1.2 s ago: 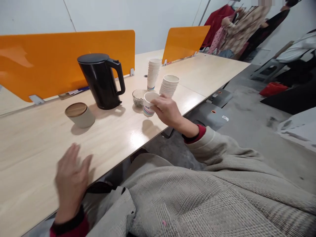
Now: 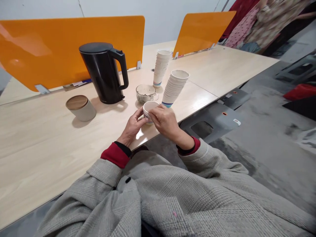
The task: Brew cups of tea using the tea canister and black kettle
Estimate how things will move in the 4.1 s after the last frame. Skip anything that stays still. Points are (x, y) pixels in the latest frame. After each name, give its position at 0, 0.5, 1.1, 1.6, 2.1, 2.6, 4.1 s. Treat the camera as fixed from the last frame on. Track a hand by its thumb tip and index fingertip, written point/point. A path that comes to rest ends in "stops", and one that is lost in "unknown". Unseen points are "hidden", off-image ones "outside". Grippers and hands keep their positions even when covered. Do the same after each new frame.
beige tea canister: (82, 110) (82, 110) (82, 110) (82, 110) (82, 110) (82, 110) (94, 153)
round wooden canister lid: (77, 102) (77, 102) (77, 102) (77, 102) (77, 102) (77, 102) (89, 147)
striped white paper cup: (151, 109) (150, 110) (131, 109) (86, 127) stops
striped white paper cup: (150, 115) (149, 118) (146, 123) stops
left hand: (151, 119)/(150, 107) (147, 118)/(150, 107) (121, 128)/(119, 119) (66, 153)/(65, 146) (68, 153)/(68, 147) (84, 150)/(78, 137) (100, 165)/(79, 146)
right hand: (148, 113)/(148, 119) (149, 112)/(147, 117) (134, 115)/(126, 117) (82, 129)/(85, 132) (81, 133)/(82, 135) (71, 106)/(75, 92) (81, 163)/(80, 135)

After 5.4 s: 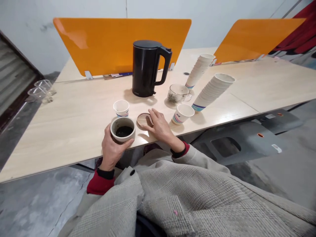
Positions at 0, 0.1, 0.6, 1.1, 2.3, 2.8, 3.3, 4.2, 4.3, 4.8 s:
long gold spoon: hidden hidden (182, 93) hidden (133, 129) (133, 119) (137, 111) (167, 78) (182, 78) (180, 94)
left hand: (130, 138)/(113, 122) (130, 138)/(113, 122) (133, 138)/(117, 122) (135, 139)/(118, 122) (137, 140)/(119, 121) (138, 140)/(119, 121) (137, 140)/(119, 121) stops
right hand: (141, 124)/(147, 109) (154, 115)/(160, 100) (184, 86)/(188, 90) unknown

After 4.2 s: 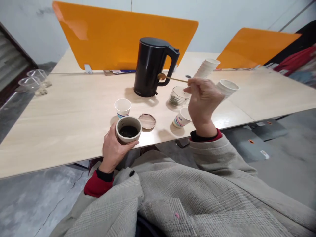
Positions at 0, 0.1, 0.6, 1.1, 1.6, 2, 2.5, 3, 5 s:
beige tea canister: (128, 131) (128, 131) (128, 130) (130, 131) (128, 134) (128, 133) (135, 132) (128, 86) (119, 93)
round wooden canister lid: (147, 121) (147, 121) (147, 121) (146, 120) (134, 127) (128, 131) (138, 124) (130, 76) (118, 85)
long gold spoon: (175, 79) (189, 81) (184, 97) (190, 99) (190, 99) (190, 99) (190, 99) (190, 99) hidden
left hand: (135, 140)/(119, 121) (135, 140)/(119, 121) (136, 140)/(120, 121) (138, 141)/(120, 121) (138, 142)/(121, 122) (138, 141)/(121, 122) (133, 143)/(119, 121) (115, 135)/(112, 126) unknown
right hand: (191, 84)/(184, 83) (201, 84)/(193, 82) (186, 94)/(185, 91) (142, 129)/(141, 115) (131, 142)/(126, 115) (124, 142)/(119, 121) (132, 139)/(129, 112) (123, 86)/(127, 68) (166, 55)/(165, 59)

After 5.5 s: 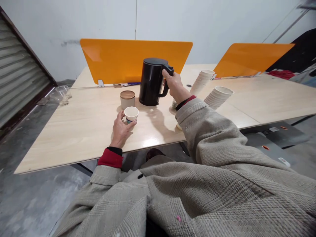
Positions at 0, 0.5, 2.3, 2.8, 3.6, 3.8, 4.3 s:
black electric kettle: (153, 82) (161, 94) (166, 124) (166, 121) (162, 119) stops
left hand: (135, 121)/(124, 110) (128, 119)/(119, 111) (169, 149)/(158, 129) (166, 136)/(163, 126) (162, 130)/(164, 126) stops
right hand: (161, 66)/(163, 75) (182, 71)/(181, 83) (196, 73)/(202, 89) (174, 63)/(182, 76) (161, 71)/(163, 79) (159, 71)/(162, 80) (155, 72)/(158, 80)

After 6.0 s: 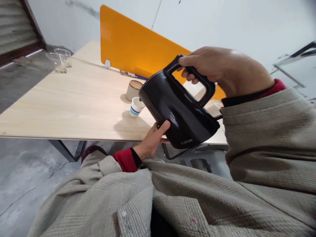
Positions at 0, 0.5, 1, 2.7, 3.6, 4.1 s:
black electric kettle: (178, 109) (179, 109) (180, 109) (165, 80) (169, 82) (169, 82)
left hand: (171, 119)/(171, 120) (171, 119)/(171, 120) (173, 120)/(172, 121) (125, 109)/(118, 103) (127, 109)/(119, 103) (139, 113)/(128, 93)
right hand: (181, 64)/(182, 71) (180, 62)/(183, 70) (186, 63)/(188, 71) (188, 62)/(184, 71) (199, 75)/(198, 77) (188, 130)/(198, 119)

